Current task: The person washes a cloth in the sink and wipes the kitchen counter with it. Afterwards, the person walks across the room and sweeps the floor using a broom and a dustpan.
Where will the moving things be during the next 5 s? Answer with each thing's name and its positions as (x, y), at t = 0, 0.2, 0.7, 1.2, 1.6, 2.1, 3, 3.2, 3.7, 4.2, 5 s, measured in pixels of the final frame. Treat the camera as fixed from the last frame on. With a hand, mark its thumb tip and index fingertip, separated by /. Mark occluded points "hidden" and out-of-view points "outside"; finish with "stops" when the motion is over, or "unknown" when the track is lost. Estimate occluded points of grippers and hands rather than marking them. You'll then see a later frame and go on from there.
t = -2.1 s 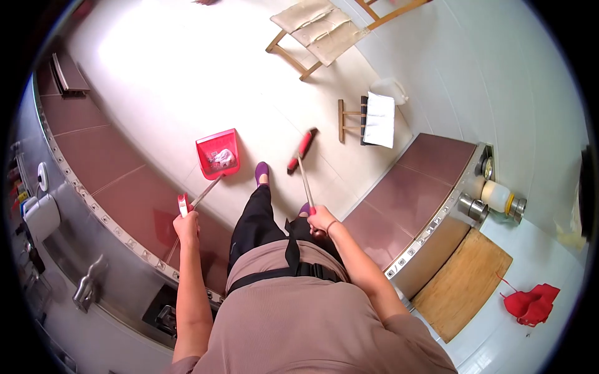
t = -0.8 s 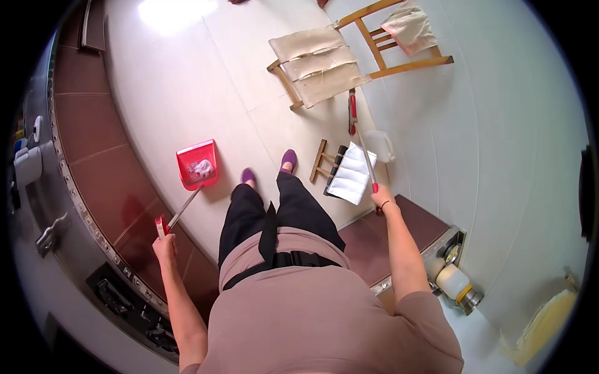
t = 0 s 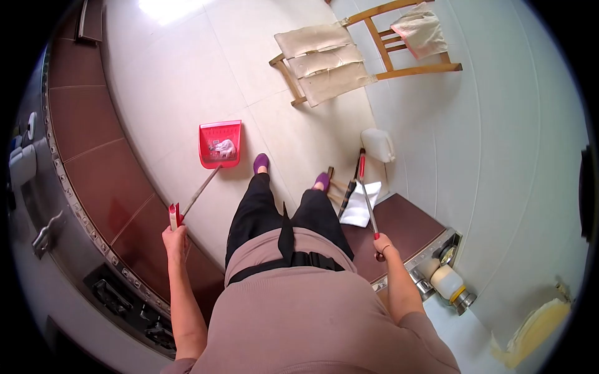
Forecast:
red broom with metal handle: (362, 176) (362, 173) (322, 161) (326, 146) (386, 109) (354, 120) (187, 98) (211, 116) (180, 159) (141, 85) (213, 64)
red long-handled dustpan: (220, 147) (218, 151) (218, 172) (224, 170) (227, 176) (186, 181) (128, 179) (126, 181) (122, 183) (114, 164) (100, 91)
left hand: (184, 226)/(183, 227) (188, 234)/(187, 237) (184, 242)/(183, 239) (196, 252)/(195, 250) (206, 274)/(202, 269) (166, 266)/(166, 264) (131, 252)/(131, 255) (132, 250)/(132, 254) (133, 252)/(133, 255) (119, 240)/(119, 244) (80, 159)/(82, 161)
right hand: (377, 242)/(375, 240) (377, 235)/(375, 235) (333, 241)/(333, 234) (361, 238)/(357, 227) (392, 171)/(393, 167) (365, 182)/(370, 178) (235, 171)/(235, 162) (257, 218)/(258, 200) (209, 204)/(210, 204) (162, 113)/(163, 111) (237, 109)/(242, 107)

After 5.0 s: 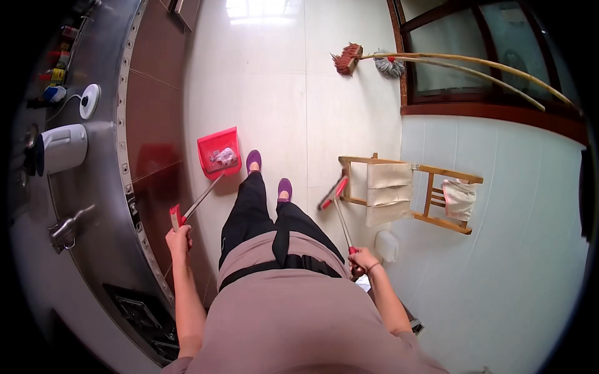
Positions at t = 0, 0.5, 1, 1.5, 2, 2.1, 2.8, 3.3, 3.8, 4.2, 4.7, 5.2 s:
red broom with metal handle: (335, 198) (305, 116) (360, 86) (404, 112) (311, 44) (296, 30) outside outside (212, 34) (186, 15) (198, 67) (202, 78)
red long-handled dustpan: (220, 155) (214, 110) (230, 104) (265, 84) (251, 80) (245, 76) (230, 59) (225, 80) (217, 88) (211, 91) (209, 100) (214, 110)
left hand: (188, 226)/(187, 226) (170, 185)/(169, 188) (188, 166)/(186, 166) (227, 158)/(223, 158) (231, 149)/(227, 150) (231, 145)/(226, 146) (255, 108)/(249, 113) (258, 134)/(256, 139) (257, 130)/(259, 133) (249, 122)/(250, 128) (239, 134)/(240, 138) (248, 143)/(248, 147)
right hand: (349, 257)/(348, 251) (309, 171)/(309, 173) (384, 163)/(380, 157) (411, 140)/(413, 143) (354, 87)/(353, 88) (345, 70)/(344, 71) outside (293, 5)/(297, 6) (280, 4)/(275, 7) outside (260, 22)/(259, 22) outside/(258, 2)

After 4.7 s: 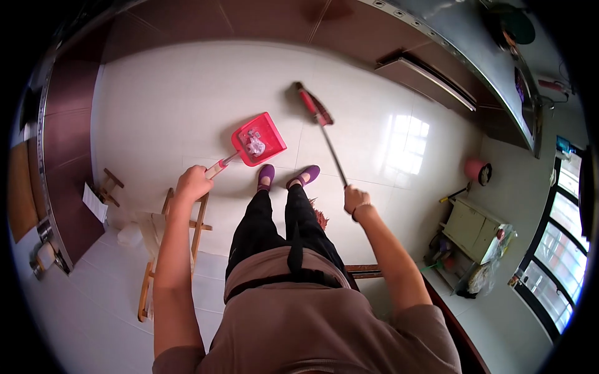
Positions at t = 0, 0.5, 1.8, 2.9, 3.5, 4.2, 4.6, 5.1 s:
red broom with metal handle: (318, 115) (293, 127) (345, 191) (194, 125) (222, 141) (237, 137) (229, 188) (157, 124)
red long-handled dustpan: (256, 140) (242, 148) (227, 156) (168, 122) (152, 128) (148, 119) (134, 87) (119, 80)
left hand: (207, 181)/(205, 179) (196, 191)/(196, 186) (152, 186)/(153, 180) (114, 140)/(119, 136) (104, 153)/(108, 149) (91, 151)/(92, 149) (82, 119)/(83, 117) (72, 114)/(74, 113)
right hand: (349, 197)/(351, 192) (371, 220)/(369, 209) (338, 270)/(344, 266) (216, 252)/(223, 240) (217, 232)/(221, 228) (234, 247)/(240, 244) (200, 251)/(204, 254) (134, 183)/(132, 188)

